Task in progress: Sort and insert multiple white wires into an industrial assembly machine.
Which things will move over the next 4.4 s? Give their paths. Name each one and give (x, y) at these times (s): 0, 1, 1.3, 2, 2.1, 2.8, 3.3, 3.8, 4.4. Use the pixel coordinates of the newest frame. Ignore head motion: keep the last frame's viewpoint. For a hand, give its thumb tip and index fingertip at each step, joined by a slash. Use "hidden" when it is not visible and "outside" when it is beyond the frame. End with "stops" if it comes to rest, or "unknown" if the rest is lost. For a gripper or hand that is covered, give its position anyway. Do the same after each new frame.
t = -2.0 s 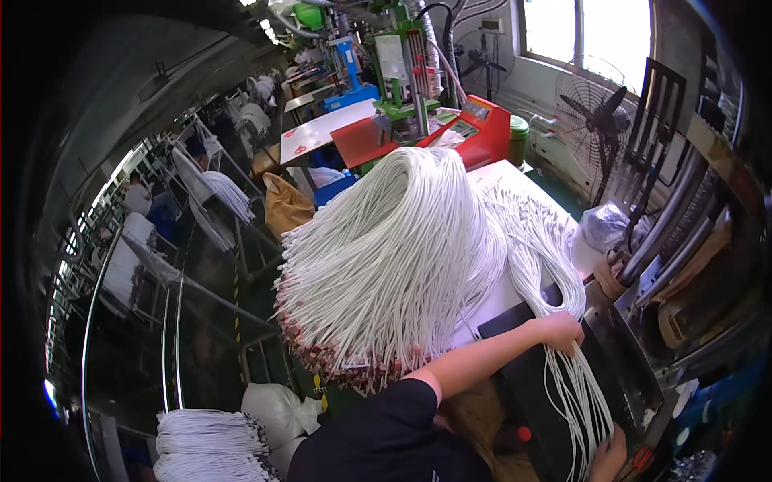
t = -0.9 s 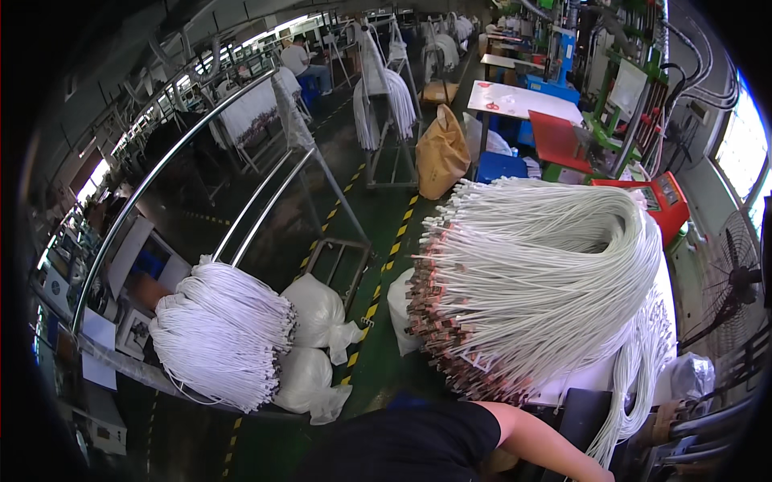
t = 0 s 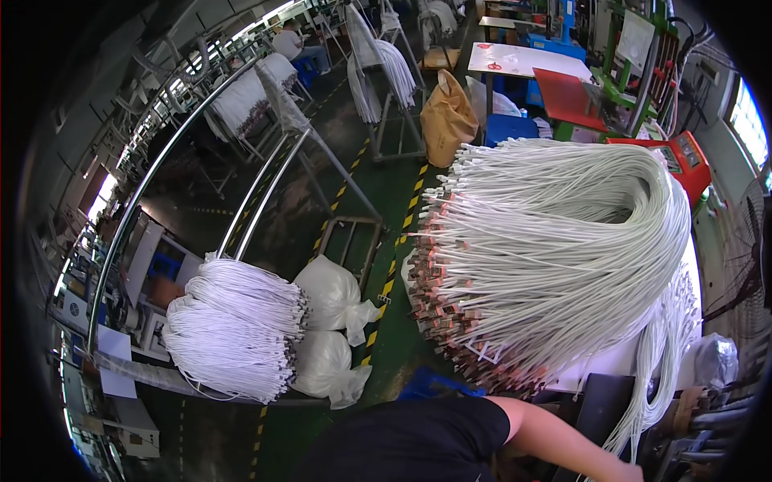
small bundle of white cables: (625, 440) (640, 456) outside outside outside outside stops
left hand: outside (612, 461)/(624, 454) outside/(592, 481) (611, 452)/(624, 436) (601, 460)/(618, 446) (655, 470)/(667, 457) outside/(664, 474) outside (547, 402)/(544, 411)
right hand: outside outside outside outside outside outside outside (657, 480)/(662, 481) outside

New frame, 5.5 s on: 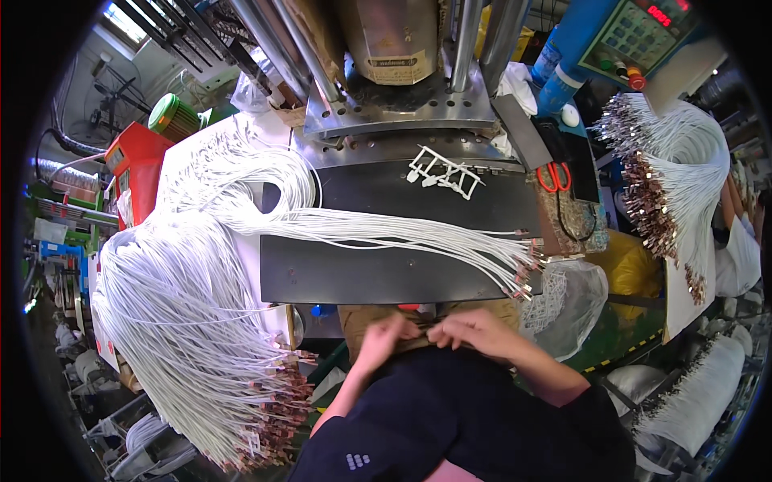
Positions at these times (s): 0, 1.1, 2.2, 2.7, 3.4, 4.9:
small bundle of white cables: (386, 230) (404, 242) (399, 231) (413, 236) (385, 202) (359, 230)
left hand: (401, 314)/(411, 326) (459, 248)/(448, 233) (377, 228)/(366, 221) (415, 239)/(409, 223) (367, 218)/(358, 206) (423, 220)/(408, 212)
right hand: (447, 328)/(436, 338) (480, 255)/(493, 214) (469, 221)/(459, 202) (454, 237)/(449, 214) (477, 230)/(478, 199) (470, 226)/(463, 206)

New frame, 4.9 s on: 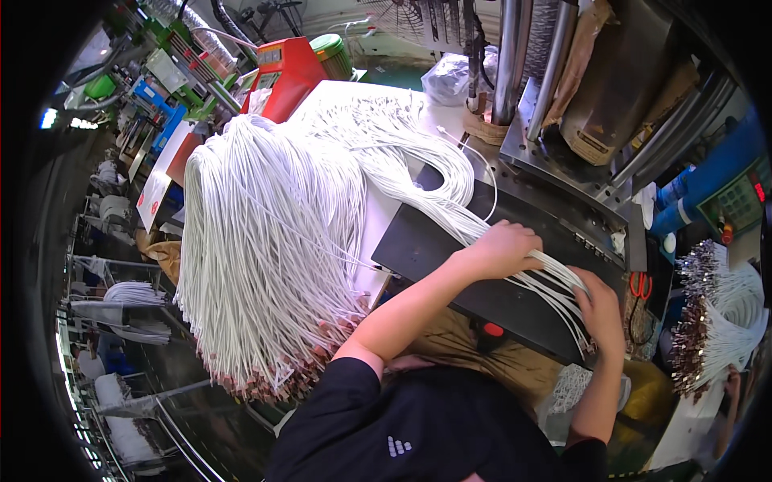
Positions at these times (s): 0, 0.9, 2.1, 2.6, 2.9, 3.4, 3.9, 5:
small bundle of white cables: (495, 247) (499, 253) (516, 263) (516, 263) (516, 263) (516, 263) (518, 271) (492, 264)
white plastic molding runner: hidden hidden (559, 155) (574, 189) (583, 213) (614, 319) hidden hidden
left hand: (542, 266)/(530, 254) (468, 151)/(453, 152) (532, 254)/(532, 237) (544, 147)/(538, 146) (574, 199)/(573, 190) (598, 300)/(614, 285) (478, 234)/(477, 227) (416, 293)/(431, 300)
right hand: (574, 289)/(575, 271) (573, 295)/(576, 287) (598, 185)/(601, 174) (587, 161)/(593, 152) (589, 157)/(595, 147) (627, 330)/(625, 318) (596, 394)/(594, 394) (555, 167)/(572, 145)

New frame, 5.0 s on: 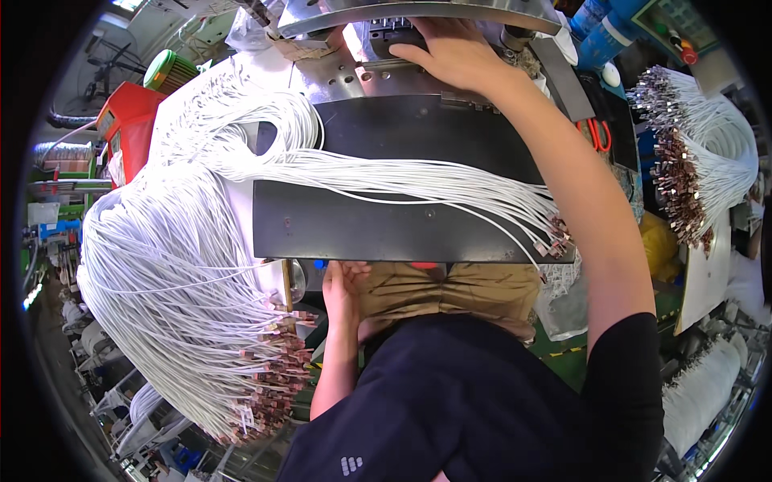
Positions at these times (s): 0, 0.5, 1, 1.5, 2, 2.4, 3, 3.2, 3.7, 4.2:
small bundle of white cables: (392, 177) (392, 177) (392, 177) (392, 177) (392, 177) (403, 170) (425, 180) (419, 184) (402, 185) (455, 200)
bunch of four white cables: hidden hidden hidden hidden hidden hidden hidden hidden (426, 265) (444, 173)
left hand: (330, 259)/(351, 255) (326, 261)/(347, 258) (327, 263)/(338, 262) (321, 262)/(332, 261) (434, 302)/(434, 314) (347, 149)/(340, 147) (409, 153)/(403, 152) (405, 132)/(395, 131) (478, 227)/(485, 243) (471, 131)/(482, 134)
right hand: (400, 40)/(415, 6) (418, 118)/(416, 68) (511, 275)/(509, 270) (509, 269)/(513, 255) (460, 312)/(454, 313) (464, 162)/(463, 150) (503, 163)/(499, 142) (528, 162)/(521, 142) (489, 182)/(478, 170) (504, 169)/(503, 156)

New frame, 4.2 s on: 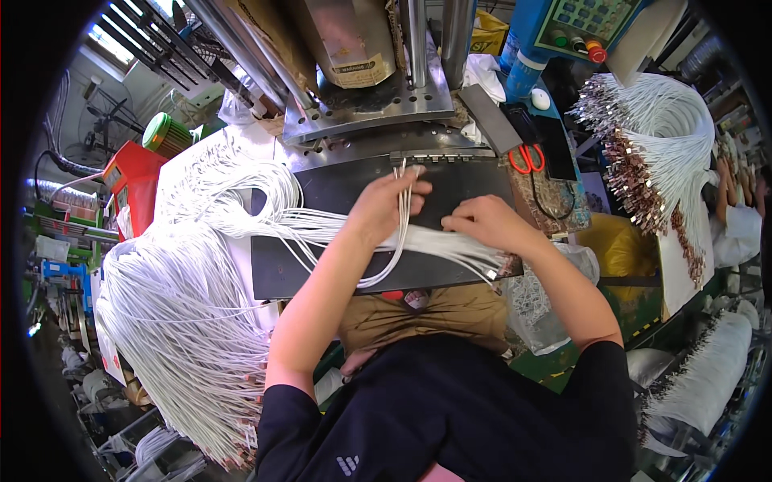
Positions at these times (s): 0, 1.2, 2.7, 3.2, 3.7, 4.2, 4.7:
small bundle of white cables: (416, 239) (385, 242) stops
metal connector holder bar: (442, 158) (420, 163) (426, 171) (414, 185) stops
bunch of four white cables: (403, 217) (415, 218) (413, 220) (413, 230) stops
left hand: (419, 178)/(430, 179) (433, 194)/(436, 205) (405, 195)/(403, 206) (405, 204)/(393, 218) (356, 175)/(346, 187) (355, 172)/(348, 186) (346, 176)/(340, 192)
right hand: (454, 206)/(453, 195) (441, 179)/(432, 173) (438, 196)/(439, 182) (432, 203)/(430, 186) (428, 126)/(427, 122) (426, 74)/(426, 65) (408, 76)/(409, 65)

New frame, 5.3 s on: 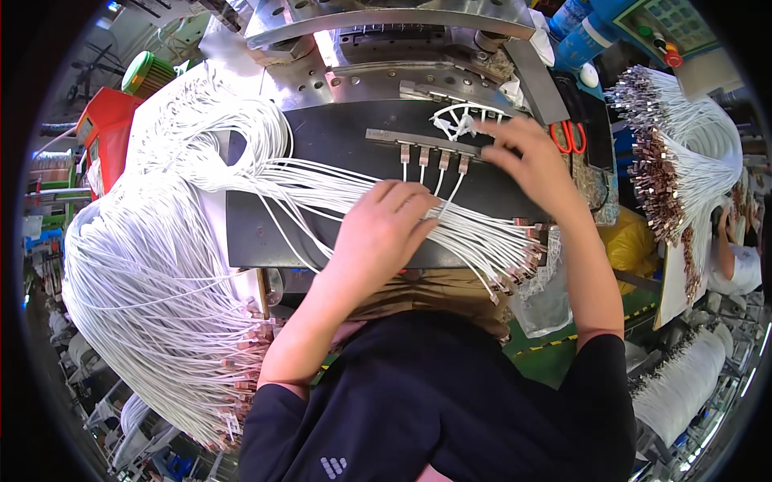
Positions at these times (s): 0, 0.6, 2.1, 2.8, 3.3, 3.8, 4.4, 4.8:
large pile of white cables: (157, 295) (157, 295) (157, 295) (157, 295) (157, 295) (157, 295) (167, 324) (163, 311)
bunch of four white cables: (431, 187) (387, 60) (400, 75) (395, 93) stops
left hand: (434, 221)/(433, 206) (423, 87)/(403, 97) (382, 46)/(374, 20) (300, 272)/(312, 265) (307, 274)/(318, 279) (320, 257)/(336, 258) (125, 342)/(97, 352) (130, 328)/(117, 316)

